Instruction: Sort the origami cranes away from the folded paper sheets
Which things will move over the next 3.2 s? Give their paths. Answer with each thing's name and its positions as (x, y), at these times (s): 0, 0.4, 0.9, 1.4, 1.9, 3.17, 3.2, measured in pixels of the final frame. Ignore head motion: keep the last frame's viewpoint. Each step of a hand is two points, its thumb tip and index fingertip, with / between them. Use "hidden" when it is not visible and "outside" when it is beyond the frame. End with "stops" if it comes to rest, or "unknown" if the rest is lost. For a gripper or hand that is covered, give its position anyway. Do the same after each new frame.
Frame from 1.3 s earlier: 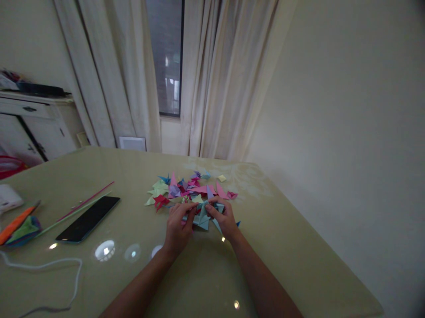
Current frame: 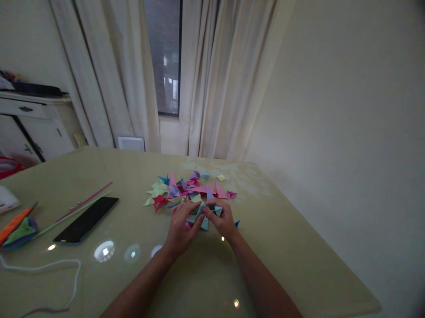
left hand: (201, 214)/(201, 203) (199, 211)/(199, 205) (199, 213)/(200, 209) (199, 212)/(201, 210) (194, 211)/(197, 209) (196, 212)/(192, 202) (196, 211)/(192, 202)

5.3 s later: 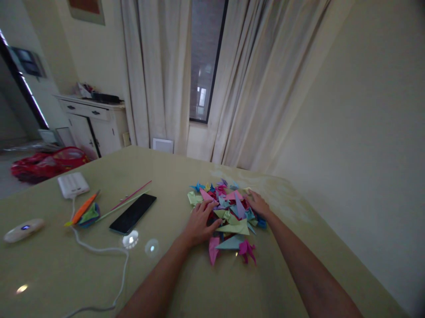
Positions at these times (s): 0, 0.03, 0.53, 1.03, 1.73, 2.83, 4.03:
pile of colorful origami: (227, 208) (227, 208) (224, 206) (221, 204) (214, 206) (233, 218) (235, 215)
left hand: (220, 219)/(219, 203) (219, 218)/(218, 203) (243, 263)/(248, 238) (229, 225)/(228, 207) (221, 217)/(212, 198) (224, 218)/(217, 199) (242, 252)/(245, 247)
right hand: (244, 194)/(246, 190) (242, 194)/(244, 190) (232, 186)/(233, 182) (224, 188)/(228, 197) (210, 190)/(209, 193) (220, 200)/(216, 199) (277, 222)/(275, 217)

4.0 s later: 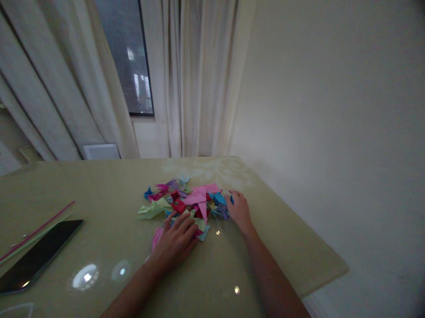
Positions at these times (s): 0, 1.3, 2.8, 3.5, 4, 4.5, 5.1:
pile of colorful origami: (186, 204) (178, 203) (170, 204) stops
pink folded paper sheet: (197, 197) (181, 196) (199, 211) (197, 216) (198, 216) (200, 215) (199, 219)
left hand: (196, 235)/(199, 230) (167, 211)/(172, 206) (187, 218)/(191, 214) (190, 220)/(195, 217) (192, 223)/(197, 219) (193, 224)/(198, 220) (195, 225)/(201, 222)
right hand: (227, 196)/(226, 191) (216, 199)/(219, 190) (203, 206)/(202, 207) (206, 204)/(204, 205) stops

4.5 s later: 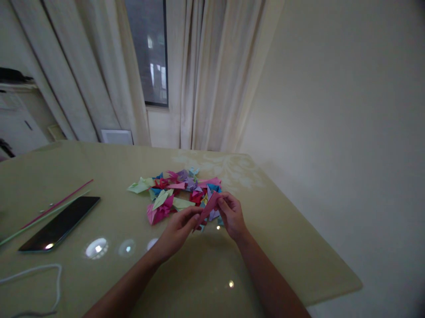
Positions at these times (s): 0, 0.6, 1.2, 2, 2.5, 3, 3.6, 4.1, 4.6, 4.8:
pink folded paper sheet: (209, 208) (208, 212) (209, 210) (232, 192) (227, 193) (221, 194) (210, 202) (207, 208) (208, 209) hidden
light green folded paper sheet: (183, 204) (183, 204) (183, 204) (188, 208) (182, 204) (164, 197) (192, 200) (198, 208) stops
left hand: (202, 216)/(207, 212) (204, 217)/(209, 215) (205, 219)/(207, 217) (184, 207)/(191, 205) (171, 206)/(182, 199) (174, 197)/(173, 199) (187, 208)/(193, 192) (196, 215)/(195, 192) stops
right hand: (218, 199)/(216, 200) (219, 199)/(216, 200) (216, 201)/(213, 202) (232, 189)/(231, 191) (230, 189)/(230, 194) (223, 193)/(223, 194) (211, 201)/(211, 204) (199, 212)/(201, 221) (207, 205)/(201, 218) (204, 205)/(205, 213)

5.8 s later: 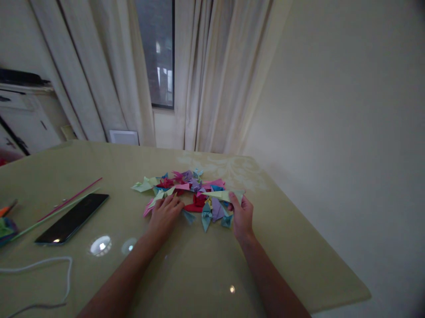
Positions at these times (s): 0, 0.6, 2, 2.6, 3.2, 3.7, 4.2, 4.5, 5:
light green folded paper sheet: (221, 195) (219, 204) hidden hidden hidden hidden hidden hidden hidden
light blue folded paper sheet: (188, 216) (204, 208) (205, 212) (205, 210) (204, 209) (206, 213) stops
left hand: (176, 208)/(184, 207) (200, 213)/(197, 199) (201, 218)/(195, 218) (201, 220)/(195, 218) (201, 220)/(196, 219) (202, 220)/(195, 220) (205, 223)/(198, 221) stops
right hand: (231, 192)/(230, 200) (212, 203)/(210, 209) (204, 211)/(203, 218) (203, 214)/(205, 213) (206, 212)/(208, 214) (213, 206)/(213, 211) (215, 205)/(217, 207) stops

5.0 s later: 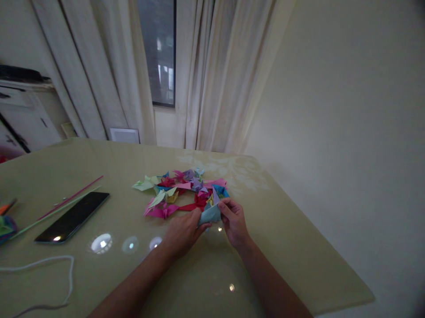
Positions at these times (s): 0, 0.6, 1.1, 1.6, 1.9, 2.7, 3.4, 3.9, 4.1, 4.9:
pink folded paper sheet: hidden hidden (183, 191) (181, 191) (188, 194) (190, 194) (199, 204) (202, 205) hidden hidden
light blue folded paper sheet: (211, 216) (198, 202) (180, 193) hidden hidden (184, 198) (200, 205) (195, 206) hidden hidden
pink folded paper sheet: (216, 184) (217, 183) (228, 176) (209, 196) (210, 198) (205, 209) (205, 203) (205, 208) (202, 211) (231, 189)
left hand: (207, 223)/(199, 221) (199, 209)/(198, 217) (188, 196)/(188, 208) (185, 195)/(190, 208) (191, 199)/(196, 212) (196, 202)/(199, 211) (202, 210)/(201, 225) (204, 212)/(200, 230) (209, 219)/(205, 231) (187, 211)/(189, 210)
right hand: (219, 203)/(220, 206) (225, 183)/(225, 182) (234, 178)/(232, 178) (217, 195)/(218, 192) (214, 197)/(214, 195) (214, 198)/(212, 198) (206, 204)/(204, 199) (209, 196)/(204, 205) (209, 198)/(199, 200) (235, 184)/(234, 191)

